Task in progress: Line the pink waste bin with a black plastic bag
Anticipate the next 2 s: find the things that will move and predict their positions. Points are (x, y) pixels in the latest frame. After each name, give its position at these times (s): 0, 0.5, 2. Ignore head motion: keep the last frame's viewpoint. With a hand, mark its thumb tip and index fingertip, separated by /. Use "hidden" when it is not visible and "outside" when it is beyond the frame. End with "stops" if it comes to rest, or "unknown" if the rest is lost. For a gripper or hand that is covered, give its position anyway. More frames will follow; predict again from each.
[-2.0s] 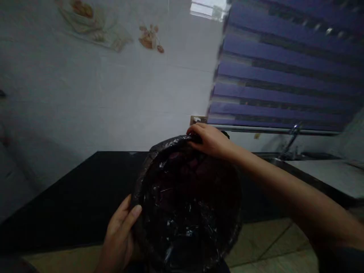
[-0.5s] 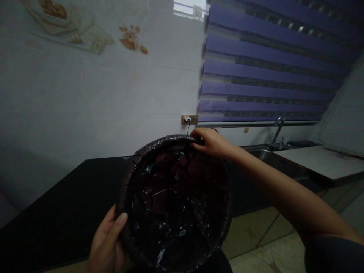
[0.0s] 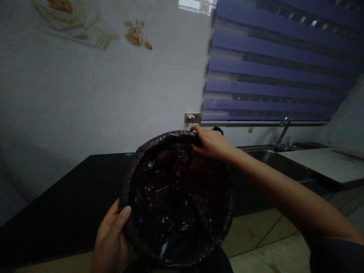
right hand: (192, 144)/(191, 131) (182, 165)/(181, 160) (174, 184)/(173, 185)

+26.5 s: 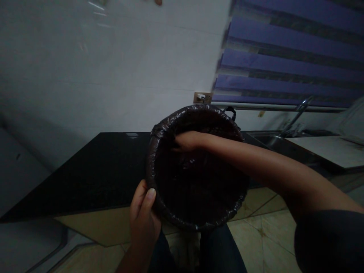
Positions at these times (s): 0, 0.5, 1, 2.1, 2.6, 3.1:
right hand: (173, 151)/(174, 148) (174, 146)/(173, 145) (177, 156)/(176, 153) (170, 147)/(171, 145) (161, 159)/(162, 161) (167, 167)/(168, 169)

